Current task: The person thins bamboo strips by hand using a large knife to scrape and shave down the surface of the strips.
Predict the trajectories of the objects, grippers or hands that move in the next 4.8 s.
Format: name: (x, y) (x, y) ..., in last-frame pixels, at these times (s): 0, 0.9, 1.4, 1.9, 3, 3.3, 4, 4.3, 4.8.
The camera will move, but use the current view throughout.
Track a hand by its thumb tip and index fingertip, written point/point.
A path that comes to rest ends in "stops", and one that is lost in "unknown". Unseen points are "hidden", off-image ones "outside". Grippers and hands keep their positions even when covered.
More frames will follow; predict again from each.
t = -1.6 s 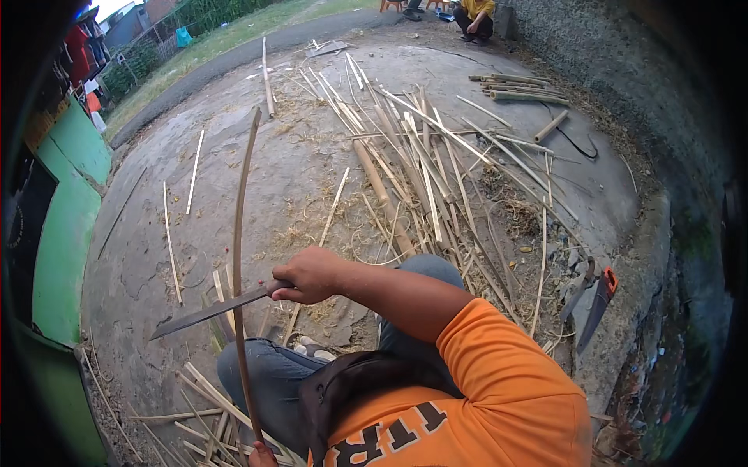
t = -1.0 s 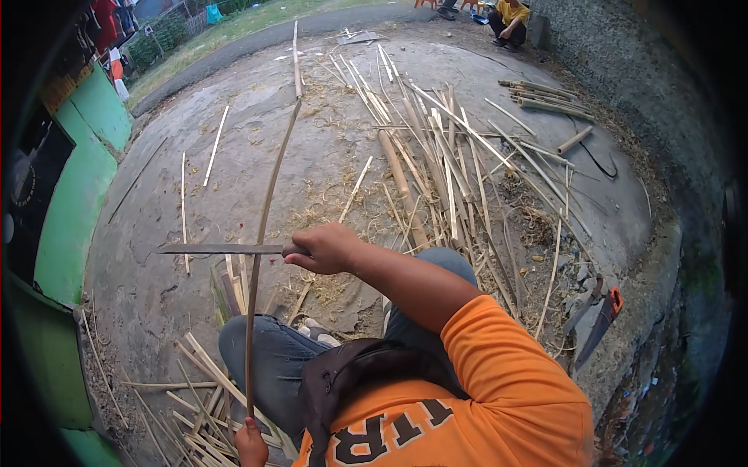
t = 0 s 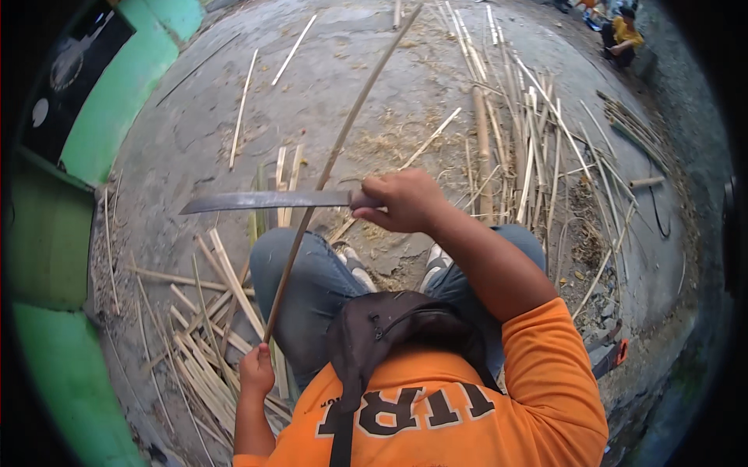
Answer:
large knife (machete): (284, 200) (290, 183) (309, 143) (311, 133) (334, 104) (283, 212) (292, 206) (284, 222) (282, 201)
long thin bamboo strip: (326, 173) (322, 188) (329, 175) (329, 173) (326, 167) (322, 172) (330, 180) (325, 191) (333, 186)
right hand: (360, 206)/(382, 191) (370, 193)/(390, 180) (378, 182)/(395, 169) (384, 169)/(401, 159) (393, 159)/(409, 155) (368, 205)/(383, 187) (375, 209)/(393, 188) (363, 220)/(383, 199) (365, 210)/(383, 193)

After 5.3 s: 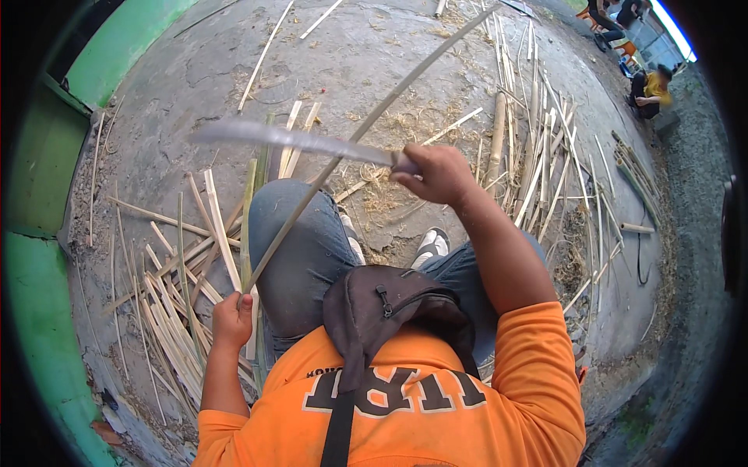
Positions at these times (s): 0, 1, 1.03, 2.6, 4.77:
large knife (machete): (307, 142) (363, 91) (377, 79) (488, 3) (448, 50)
long thin bamboo strip: (358, 135) (360, 143) (361, 144) (382, 117) (362, 163)
left hand: (253, 294)/(242, 308) (251, 292)/(237, 307) (251, 291)/(237, 305) (232, 268)/(229, 283) unknown
right hand: (394, 174)/(414, 162) (416, 152)/(436, 148) (423, 143)/(442, 141) (466, 79)/(459, 89) (409, 113)/(404, 112)

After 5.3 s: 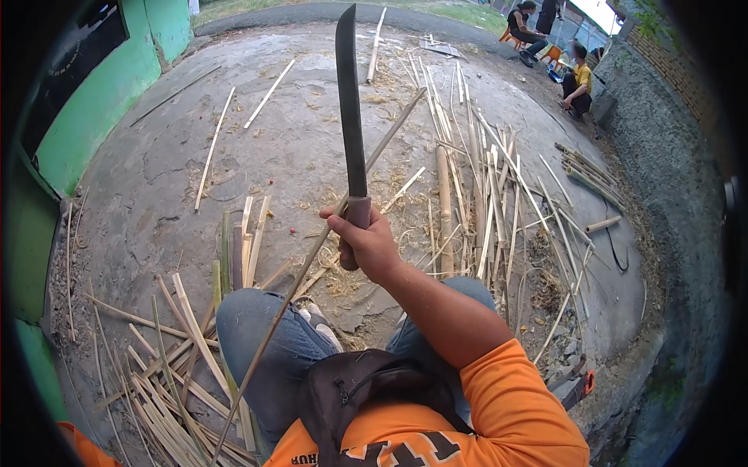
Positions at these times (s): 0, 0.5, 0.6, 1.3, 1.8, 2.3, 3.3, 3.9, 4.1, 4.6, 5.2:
large knife (machete): (352, 134) (338, 143) (340, 144) (305, 159) (281, 252) (271, 228) (248, 263) (251, 263) (255, 266) (241, 277) (254, 245)
long thin bamboo strip: (306, 265) (306, 264) (308, 266) (308, 234) (269, 235) (278, 252) stops
right hand: (332, 214)/(328, 212) (326, 223)/(331, 224) (327, 227)/(334, 227) (352, 226)/(367, 219) (362, 252)/(369, 243) (351, 244)/(357, 241) (334, 253)/(340, 250) (336, 254)/(344, 250) (338, 257)/(344, 253) (325, 272)/(331, 267) (334, 246)/(344, 247)

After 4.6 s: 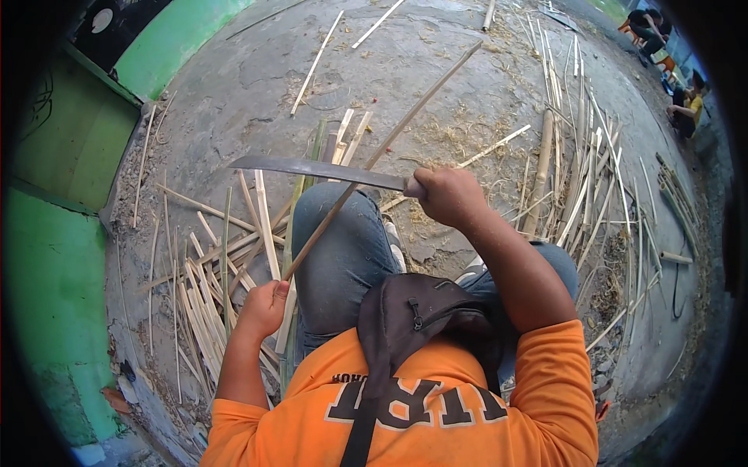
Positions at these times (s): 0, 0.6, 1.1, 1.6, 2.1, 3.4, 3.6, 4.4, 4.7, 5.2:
large knife (machete): (331, 172) (352, 144) (357, 141) (363, 136) (348, 168) (340, 181) (344, 176) (360, 137) stops
long thin bamboo strip: (375, 158) (379, 155) (383, 153) (377, 152) (380, 140) (377, 142) (380, 149) stops
right hand: (418, 186)/(425, 184) (434, 164)/(443, 168) (439, 165)/(446, 168) (444, 166)/(446, 168) (425, 193)/(441, 184) (411, 203)/(427, 192) (413, 203)/(430, 190) (426, 178)/(448, 173) (433, 173)/(454, 169) (426, 175)/(447, 168)

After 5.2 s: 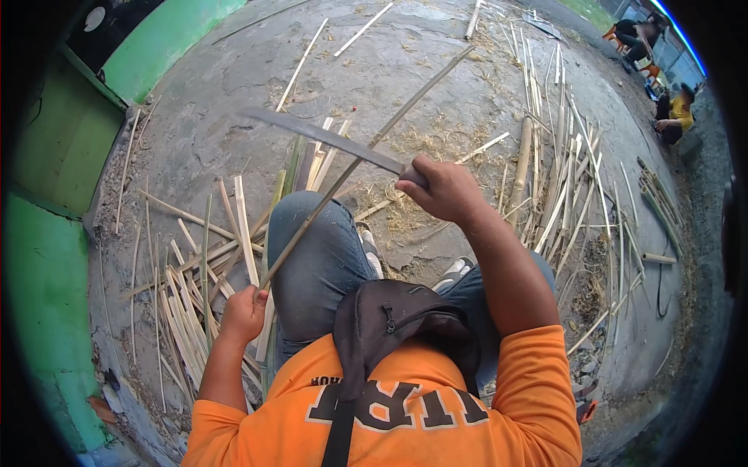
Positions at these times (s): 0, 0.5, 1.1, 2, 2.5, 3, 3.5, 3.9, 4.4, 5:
large knife (machete): (337, 141) (320, 158) (337, 139) (364, 113) (353, 125) (354, 131) (353, 134) (364, 118) (357, 132) (386, 105)
long thin bamboo strip: (358, 161) (357, 162) (359, 158) (363, 165) (355, 167) (356, 173) (360, 178) (360, 177) (357, 179) (361, 164)
right hand: (399, 184)/(421, 176) (396, 190)/(417, 180) (401, 183)/(424, 174) (430, 161)/(437, 164) (423, 171)/(427, 171) (421, 176)/(424, 176) (423, 173)/(426, 175) (431, 160)/(434, 165) (428, 164)/(434, 169) (444, 157)/(446, 159)

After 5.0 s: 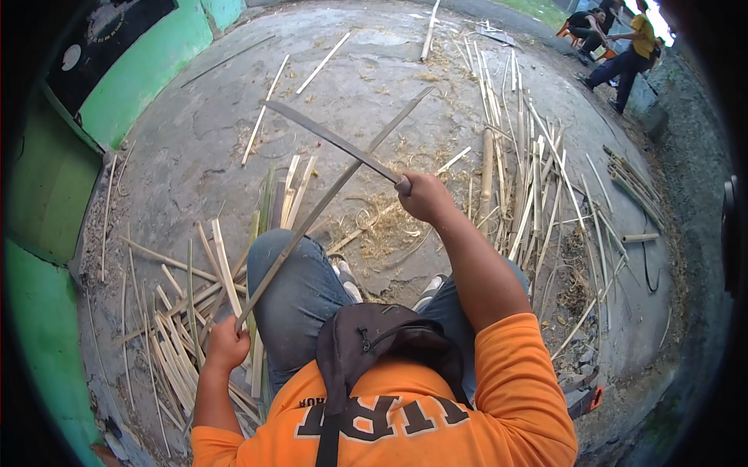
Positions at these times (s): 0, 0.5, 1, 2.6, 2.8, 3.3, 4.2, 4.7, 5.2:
large knife (machete): (341, 142) (323, 164) (295, 199) (294, 202) (287, 213) (288, 206) (283, 222) (291, 201) (309, 167)
left hand: (247, 328)/(240, 330) (235, 329)/(231, 330) (232, 323)/(228, 321) (243, 325)/(242, 344) (247, 325)/(244, 343) (248, 322)/(245, 338) stops
right hand: (400, 184)/(403, 185) (390, 198)/(390, 196) (379, 215)/(381, 211) (377, 219)/(375, 217) (371, 218)/(373, 216) (371, 220)/(371, 216) (371, 228)/(368, 224) (370, 218)/(371, 215) (381, 203)/(383, 201)

